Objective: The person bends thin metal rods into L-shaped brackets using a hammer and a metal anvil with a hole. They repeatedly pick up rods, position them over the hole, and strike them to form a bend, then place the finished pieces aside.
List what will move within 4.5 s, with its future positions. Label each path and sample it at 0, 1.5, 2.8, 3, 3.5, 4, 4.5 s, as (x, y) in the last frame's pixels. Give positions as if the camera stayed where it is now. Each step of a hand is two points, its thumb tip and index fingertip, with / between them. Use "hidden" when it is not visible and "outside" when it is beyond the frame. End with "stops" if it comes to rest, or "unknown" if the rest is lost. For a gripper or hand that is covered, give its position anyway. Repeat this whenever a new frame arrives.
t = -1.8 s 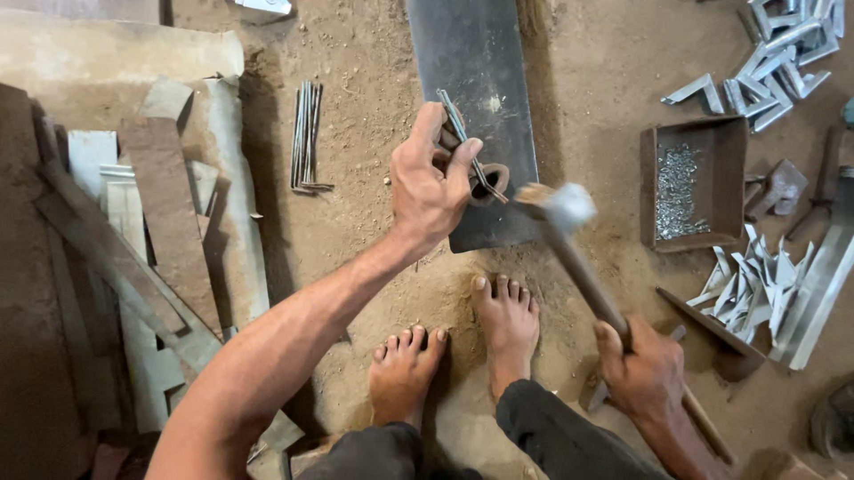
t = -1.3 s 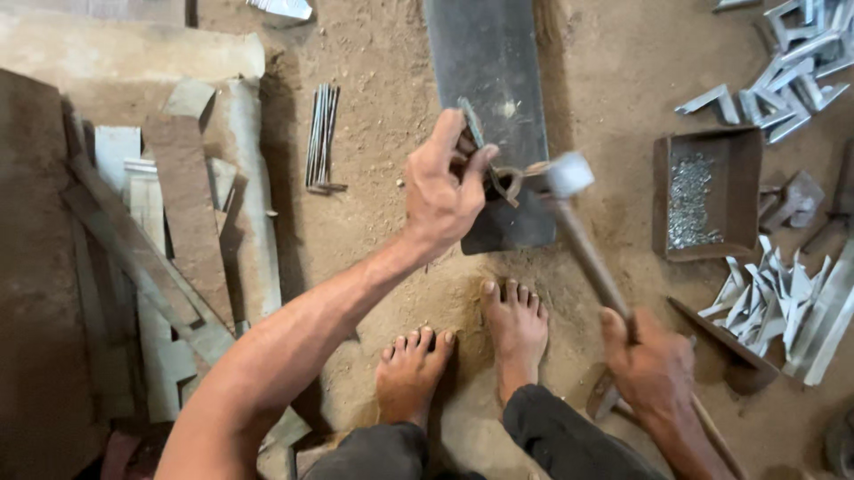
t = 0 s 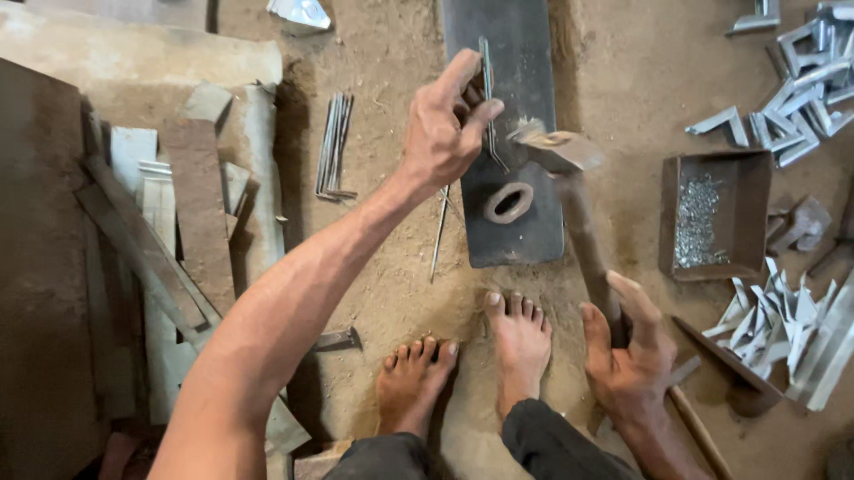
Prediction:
wooden-handled hammer: (580, 233) (622, 299) (622, 324) (612, 276) (571, 273) (753, 386) (583, 270)
pair of thin metal rods: (488, 107) (467, 183) (489, 175) (492, 177) stops
left hand: (494, 102)/(474, 84) (487, 185)/(499, 184) (480, 148)/(481, 143) (482, 150)/(483, 144) (486, 151)/(488, 148) (490, 151)/(490, 150) (492, 157)/(492, 156)
right hand: (580, 296)/(611, 263) (556, 313)/(557, 288) (601, 347)/(609, 343) (612, 341)/(618, 343) (602, 334)/(618, 340) (616, 342)/(631, 337) (603, 345)/(622, 347)

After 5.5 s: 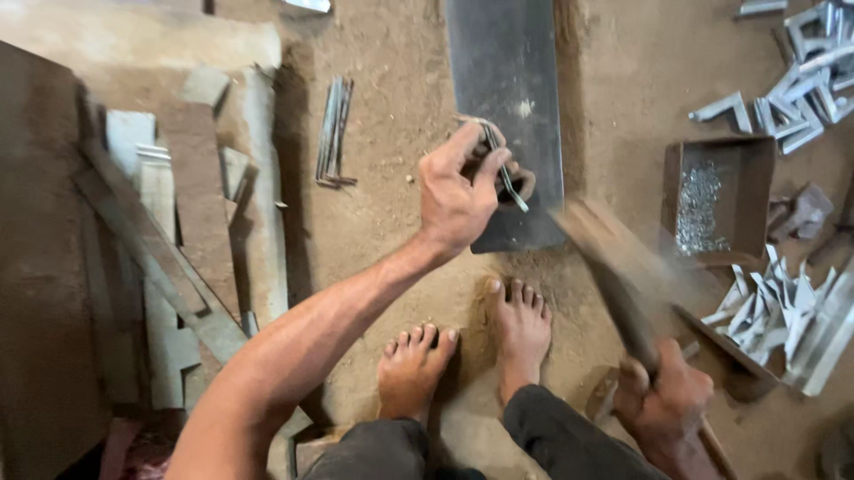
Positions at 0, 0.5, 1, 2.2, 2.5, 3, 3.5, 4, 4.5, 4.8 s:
wooden-handled hammer: (627, 307) (573, 254) (662, 230) (639, 253) (629, 283) (637, 297) (637, 297) (637, 297) (637, 297) (626, 262)
pair of thin metal rods: (502, 167) (502, 156) (498, 86) (490, 116) (460, 113) (488, 50) stops
pair of thin metal rods: (442, 240) (442, 240) (442, 240) (442, 240) (442, 240) (442, 240) (413, 195) (447, 216) (555, 211) hidden
left hand: (501, 149)/(498, 153) (502, 154)/(499, 158) (504, 70)/(501, 68) (480, 94)/(477, 96) (461, 92)/(460, 94) (427, 202)/(416, 186) (428, 216)/(417, 211) (437, 252)/(441, 230) (471, 224)/(488, 215) (497, 120)/(518, 102)
right hand: (601, 332)/(620, 338) (600, 328)/(620, 339) (631, 318)/(659, 310) (632, 327)/(669, 310) (626, 341)/(655, 325) (571, 341)/(572, 315) (460, 229)/(465, 226) (449, 280)/(456, 275) (482, 291)/(479, 264) (628, 270)/(653, 260)

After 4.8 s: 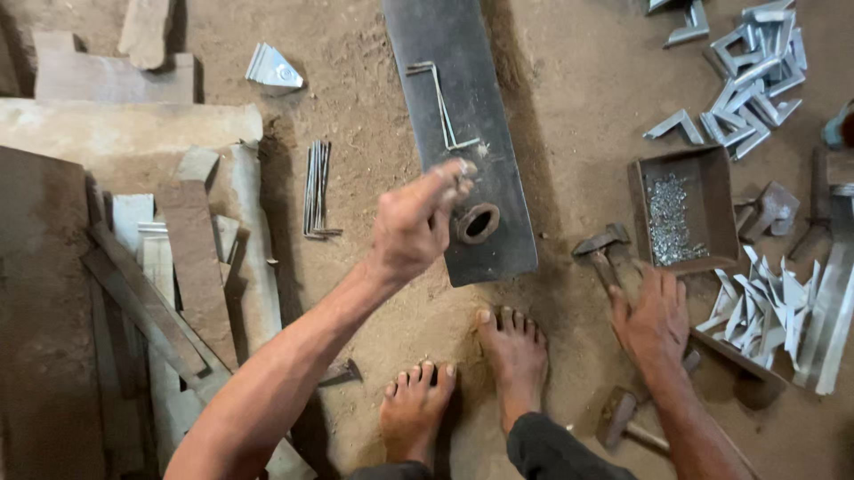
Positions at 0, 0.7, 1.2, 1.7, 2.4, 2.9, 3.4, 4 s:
wooden-handled hammer: (611, 280) (575, 303) (584, 312) (599, 299) (738, 403) (594, 273) (590, 324) (706, 391)
left hand: (454, 168)/(469, 151) (450, 181)/(445, 169) (454, 184)/(451, 172) (456, 184)/(451, 175) (461, 184)/(454, 179) (461, 186)/(456, 182) (464, 187)/(457, 186) (467, 193)/(462, 193)
right hand: (615, 288)/(637, 275) (592, 364)/(601, 369) (579, 350)/(593, 350) (598, 356)/(602, 354) (588, 374)/(595, 359) (600, 344)/(612, 337) (588, 353)/(613, 358) (613, 360)/(614, 348)

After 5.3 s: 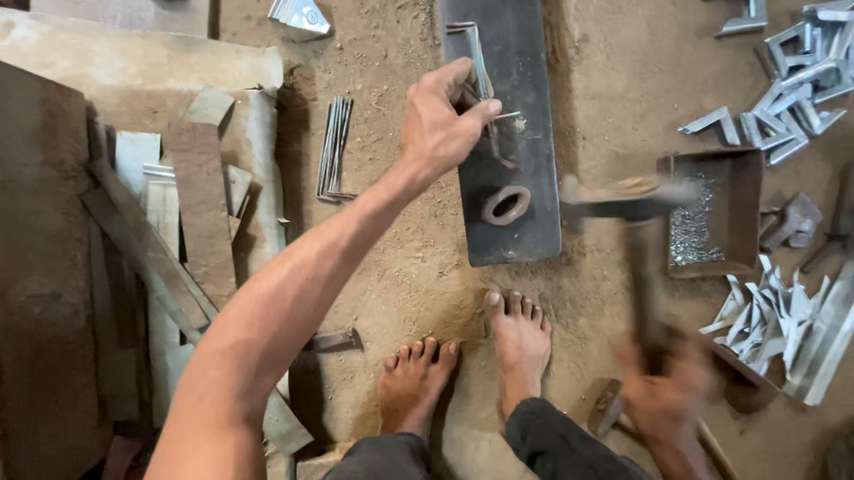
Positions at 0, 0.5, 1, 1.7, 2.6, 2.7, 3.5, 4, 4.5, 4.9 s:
wooden-handled hammer: (643, 273) (569, 228) (549, 222) (638, 312) (591, 298) (604, 304) (618, 315) (574, 267) (733, 401) (571, 271)
pair of thin metal rods: (490, 123) (487, 113) (485, 111) (521, 281) (463, 129) (472, 153) (484, 178) (487, 176) stops
left hand: (488, 105)/(478, 104) (490, 103)/(474, 104) (489, 109)/(473, 109) (533, 283)/(548, 277) (456, 108)/(462, 88) (463, 127)/(466, 109) (478, 152)/(478, 147) (483, 149)/(482, 148) (485, 150)/(484, 149) (487, 151)/(487, 154)
right hand: (614, 336)/(649, 322) (574, 295)/(598, 256) (578, 303)/(601, 271) (518, 325)/(499, 338) (591, 335)/(609, 327) (610, 355)/(626, 354) (581, 334)/(592, 335) (586, 339)/(602, 335) (594, 355)/(602, 349) (597, 343)/(611, 343)

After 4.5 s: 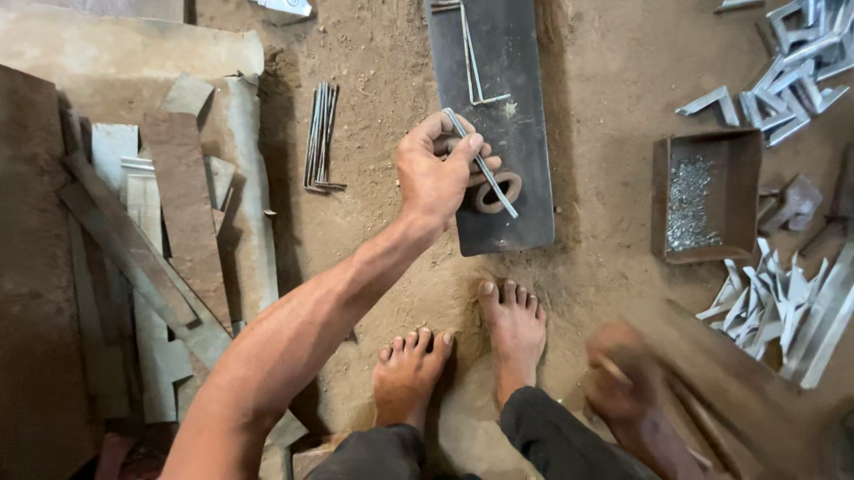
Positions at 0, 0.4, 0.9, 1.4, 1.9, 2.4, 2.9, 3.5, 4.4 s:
wooden-handled hammer: (727, 387) (566, 258) (733, 393) (595, 256) (584, 284) (595, 284) (572, 259) (581, 242) (558, 226)
pair of thin metal rods: (480, 163) (482, 162) (484, 163) (485, 164) (486, 166) (490, 167) (491, 159) (480, 99) (481, 106)
left hand: (475, 135)/(475, 134) (477, 136)/(477, 140) (482, 136)/(479, 142) (483, 141)/(482, 147) (489, 148)/(487, 151) (492, 149)/(489, 154) (495, 151)/(491, 157) (483, 86)/(481, 81) (489, 91)/(482, 96)
right hand: (589, 342)/(598, 336) (592, 330)/(607, 329) (618, 326)/(626, 315) (605, 322)/(616, 322) (594, 326)/(616, 335) (597, 329)/(611, 335) (592, 321)/(613, 331) (596, 317)/(621, 283) (579, 301)/(601, 267)

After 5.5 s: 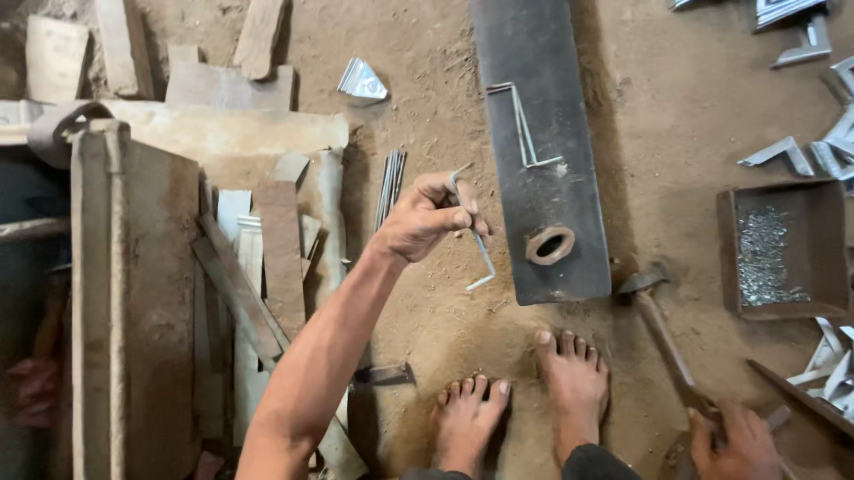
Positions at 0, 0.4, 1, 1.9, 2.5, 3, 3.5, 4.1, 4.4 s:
wooden-handled hammer: (663, 340) (661, 338) (662, 343) (660, 340) (658, 338) (687, 328) (636, 297) (704, 312) (685, 352)
pair of thin metal rods: (522, 125) (522, 125) (521, 130) (476, 182) (460, 189) (447, 196) (447, 196) (447, 196) hidden
pair of thin metal rods: (475, 233) (512, 136) (517, 133) (474, 182) (460, 189) (447, 196) (447, 196) (447, 196) hidden
rusty oval metal ring: (548, 245) (548, 245) (548, 245) (563, 235) (699, 238) stops
single bent metal rod: hidden hidden hidden hidden (486, 221) (564, 214) (562, 211) (567, 210) (526, 230)
left hand: (464, 219)/(469, 210) (509, 116)/(499, 121) (543, 108)/(521, 114) (479, 174)/(481, 178) (500, 182)/(508, 192) (553, 174)/(568, 171) (544, 175)/(533, 158) (549, 172)/(529, 162) (493, 195)/(499, 208)
right hand: (696, 412)/(715, 396) (678, 401)/(696, 378) (675, 398)/(699, 379) (575, 235)/(561, 207) (663, 376)/(687, 366) (665, 390)/(668, 395) (633, 335)/(644, 345) (694, 375)/(714, 398) (661, 347)/(691, 323)

